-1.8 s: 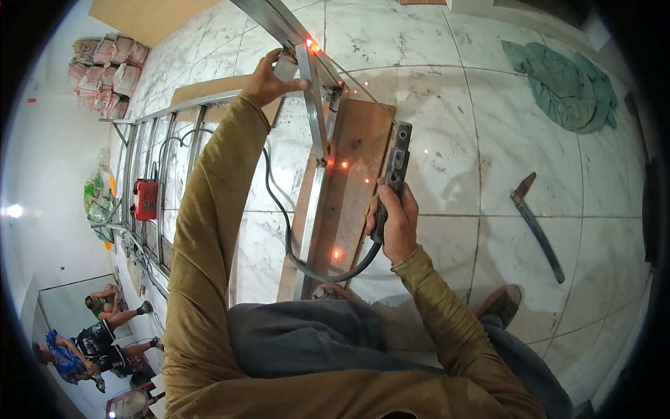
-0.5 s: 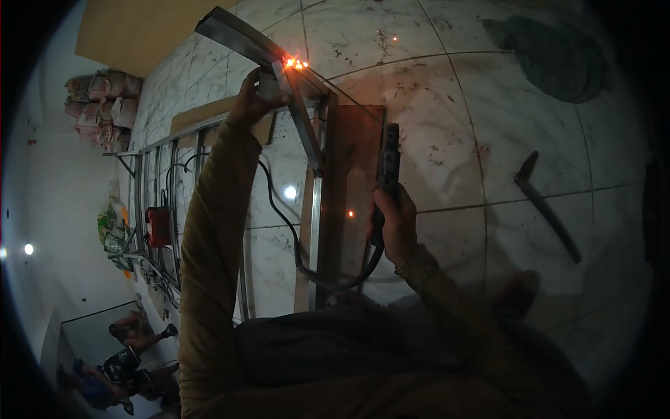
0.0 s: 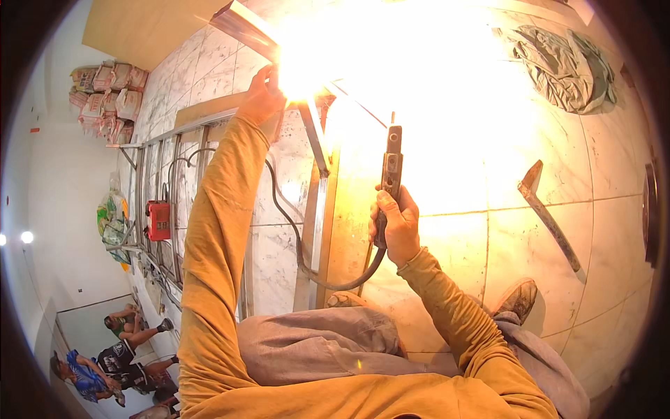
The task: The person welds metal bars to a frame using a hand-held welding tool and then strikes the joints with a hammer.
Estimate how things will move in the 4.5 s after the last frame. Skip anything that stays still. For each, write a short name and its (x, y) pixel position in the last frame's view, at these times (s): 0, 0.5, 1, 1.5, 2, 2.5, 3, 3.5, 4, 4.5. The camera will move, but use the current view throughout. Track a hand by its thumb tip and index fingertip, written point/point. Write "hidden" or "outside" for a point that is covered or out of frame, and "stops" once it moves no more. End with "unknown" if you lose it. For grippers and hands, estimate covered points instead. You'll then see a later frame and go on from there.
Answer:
black welding electrode holder: (390, 180) (395, 180) (389, 181) (405, 196) (320, 194) (182, 231) (177, 264) (227, 222) (164, 254) (207, 256)
left hand: (285, 92)/(275, 68) (297, 100)/(282, 64) (291, 85)/(286, 66) (309, 96)/(286, 62) (293, 176)/(314, 165) (200, 256)/(190, 243) (179, 278)/(196, 283) (218, 229)/(239, 221) (160, 256)/(161, 234) (199, 269)/(226, 258)
right hand: (382, 192)/(377, 194) (384, 193)/(379, 196) (379, 192)/(374, 194) (394, 223)/(388, 199) (313, 232)/(308, 214) (273, 129)/(294, 120) outside (220, 9)/outside (245, 5)/outside (254, 5)/outside

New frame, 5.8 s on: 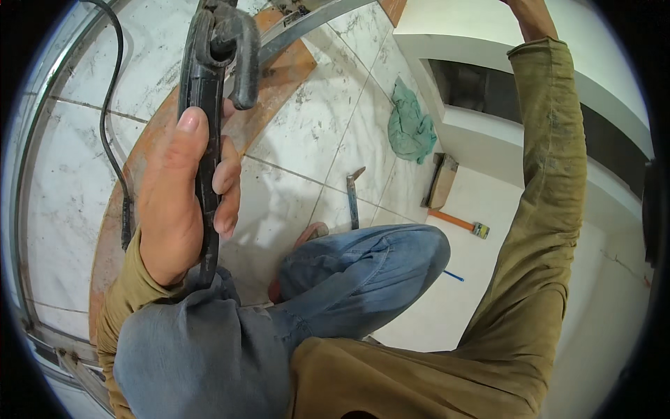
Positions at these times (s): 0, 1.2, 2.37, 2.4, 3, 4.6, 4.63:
black welding electrode holder: (205, 89) (222, 68) (240, 64) (240, 65) (244, 61) (230, 57) (231, 58)
left hand: (185, 103)/(236, 108) (199, 84)/(252, 100) (217, 84)/(260, 110) (217, 84)/(261, 110) (223, 85)/(269, 101) (211, 95)/(250, 124) (211, 91)/(252, 116)

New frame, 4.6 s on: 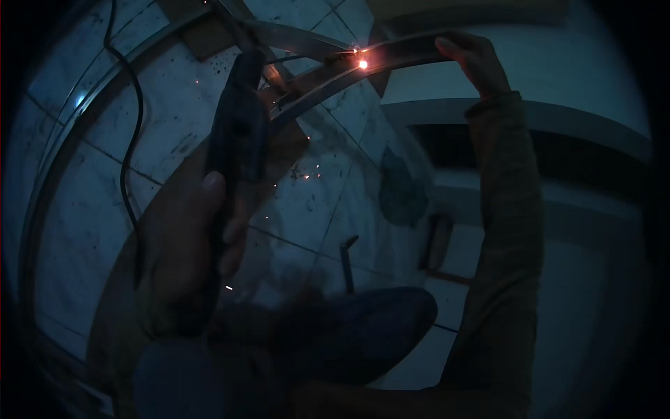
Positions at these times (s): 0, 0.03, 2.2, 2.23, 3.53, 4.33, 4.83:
black welding electrode holder: (230, 147) (231, 148) (192, 126) (196, 126) (217, 119) (188, 129) (216, 126)
left hand: (217, 178)/(246, 201) (217, 175)/(248, 194) (165, 143)/(195, 175) (171, 141)/(204, 166) (200, 124)/(236, 150) (167, 138)/(206, 147) (193, 133)/(236, 150)

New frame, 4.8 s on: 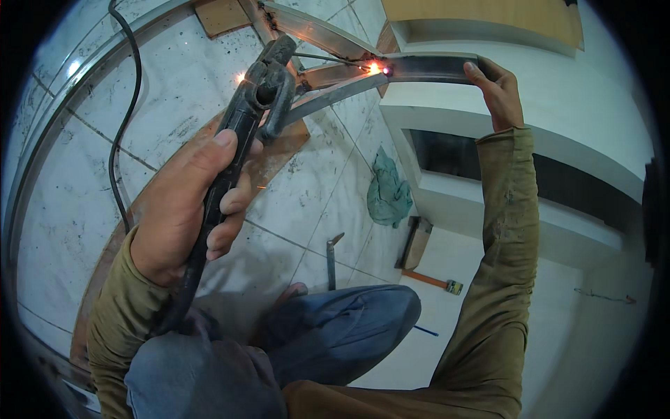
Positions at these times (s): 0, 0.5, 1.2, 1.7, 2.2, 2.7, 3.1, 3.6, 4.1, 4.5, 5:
black welding electrode holder: (243, 120) (253, 121) (233, 167) (215, 109) (251, 122) (255, 120) (255, 121) (240, 107) (250, 117) stops
left hand: (218, 126)/(259, 149) (231, 123)/(265, 156) (228, 138)/(253, 162) (199, 118)/(241, 140) (233, 128)/(265, 156) (239, 130)/(267, 155) (237, 133)/(262, 158) (224, 115)/(259, 144) (233, 124)/(265, 154) stops

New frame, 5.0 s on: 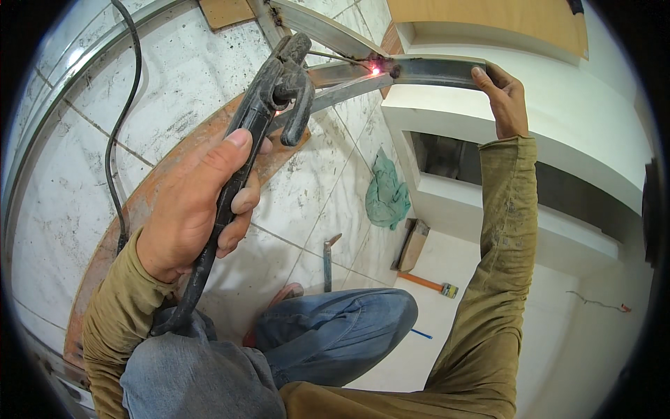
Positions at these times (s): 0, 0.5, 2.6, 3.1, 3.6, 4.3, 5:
black welding electrode holder: (254, 118) (260, 121) hidden (172, 123) (177, 136) (166, 131) (171, 132)
chipping hammer with dark blue handle: (328, 266) (328, 266) (328, 266) (327, 267) (366, 266) (456, 205) (443, 182)
right hand: (473, 68)/(476, 62) (474, 68)/(475, 63) (473, 140)/(468, 136) (319, 263)/(328, 257) (350, 259)/(355, 250) (420, 158)/(407, 161) (411, 148)/(403, 148)

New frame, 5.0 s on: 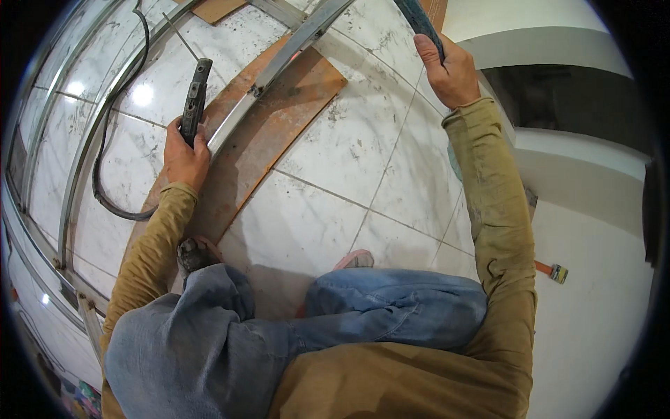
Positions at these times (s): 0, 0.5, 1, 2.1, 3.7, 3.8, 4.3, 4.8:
black welding electrode holder: (194, 105) (193, 104) (189, 109) (182, 107) (181, 103) stops
chipping hammer with dark blue handle: (421, 23) (421, 23) (381, 51) (455, 37) (405, 65) (376, 48) (363, 42) (368, 46)
left hand: (200, 128)/(182, 118) (198, 128)/(182, 118) (197, 131)/(181, 121) (190, 133)/(173, 121) stops
right hand: (420, 38)/(424, 50) (415, 39)/(421, 46) (380, 70)/(405, 66) (422, 51)/(421, 62) (417, 75)/(371, 67) (392, 60)/(349, 62) (372, 53)/(332, 65) (381, 60)/(334, 68)

